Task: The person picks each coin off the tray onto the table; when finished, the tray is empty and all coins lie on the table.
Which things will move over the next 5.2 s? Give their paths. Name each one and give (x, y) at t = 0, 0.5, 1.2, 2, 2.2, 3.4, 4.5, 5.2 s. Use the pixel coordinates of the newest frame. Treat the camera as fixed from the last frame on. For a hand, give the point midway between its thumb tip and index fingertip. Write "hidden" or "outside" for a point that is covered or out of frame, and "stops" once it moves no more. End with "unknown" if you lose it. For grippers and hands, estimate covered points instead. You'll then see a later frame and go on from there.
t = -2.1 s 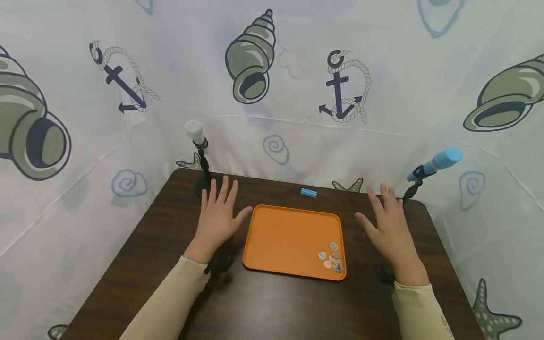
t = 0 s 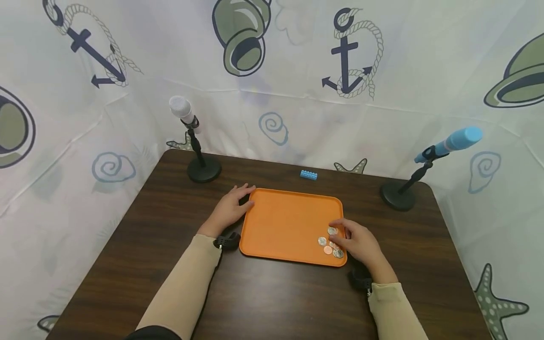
silver coin: (332, 230) (342, 227) (372, 212) (361, 219) stops
copper coin: (336, 239) (336, 239) (336, 239) (336, 239) (336, 239) (336, 237) (337, 239) (371, 214)
right hand: (323, 231) (336, 226) (364, 215) (355, 219) (355, 219) (328, 234) (331, 238) (365, 214)

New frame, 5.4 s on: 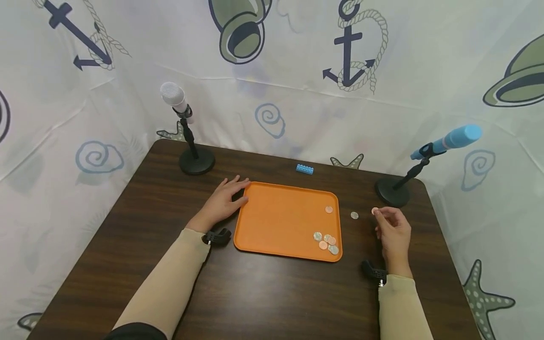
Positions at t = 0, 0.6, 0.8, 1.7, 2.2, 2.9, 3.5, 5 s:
copper coin: (375, 211) (368, 216) (368, 216) (367, 217) (365, 216) hidden hidden (364, 217)
copper coin: (329, 210) (329, 210) (329, 210) (329, 210) (329, 210) (329, 210) (328, 211) (370, 214)
right hand: (368, 210) (363, 213) (362, 214) (362, 215) (359, 215) (332, 212) (319, 211) (361, 215)

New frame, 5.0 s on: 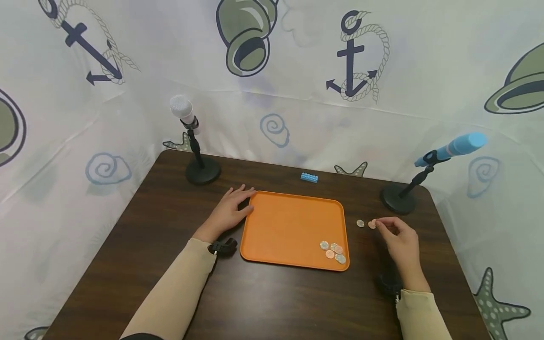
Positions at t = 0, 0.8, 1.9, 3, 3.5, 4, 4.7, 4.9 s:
silver coin: (324, 245) (324, 245) (324, 245) (324, 245) (324, 245) (330, 239) (339, 231) (377, 220)
right hand: (367, 222) (374, 226) (371, 226) (346, 238) (321, 242) (313, 247) (332, 230) (369, 219)

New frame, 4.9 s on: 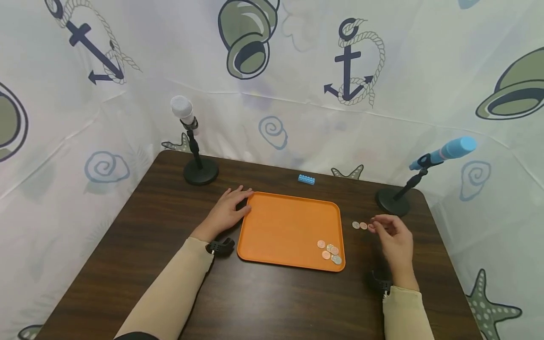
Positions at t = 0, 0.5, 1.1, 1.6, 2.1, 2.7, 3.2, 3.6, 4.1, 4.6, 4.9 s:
silver coin: (372, 221) (390, 229) (383, 228) stops
copper coin: (335, 250) (335, 250) (335, 250) (335, 250) (335, 250) (335, 250) (335, 250) (335, 250) (333, 249) (331, 234) (345, 227)
right hand: (365, 220) (386, 223) (376, 225) (374, 226) (376, 225) (359, 213) (335, 221) (321, 244) (325, 249) (323, 238) (337, 227)

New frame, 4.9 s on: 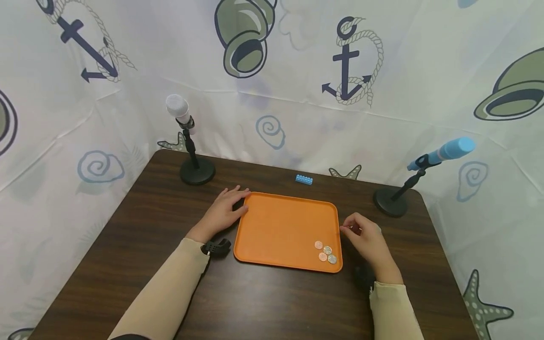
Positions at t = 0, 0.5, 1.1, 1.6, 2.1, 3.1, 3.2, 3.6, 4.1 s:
copper coin: (343, 228) (370, 224) (391, 224) (391, 225) (388, 229) stops
right hand: (334, 228) (364, 219) (384, 223) (384, 224) (381, 226) (385, 224) (389, 223) (358, 224) (323, 254)

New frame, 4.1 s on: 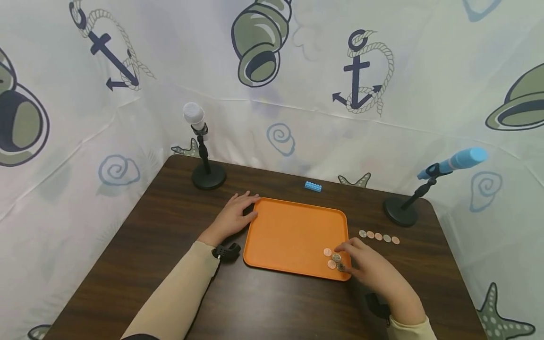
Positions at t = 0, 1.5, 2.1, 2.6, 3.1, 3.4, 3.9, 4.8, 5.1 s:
silver coin: (341, 267) (348, 251) (373, 243) (369, 244) (365, 246) stops
right hand: (333, 260) (340, 253) (368, 242) (361, 244) (360, 246) (359, 247) (359, 246) (330, 262) (331, 266)

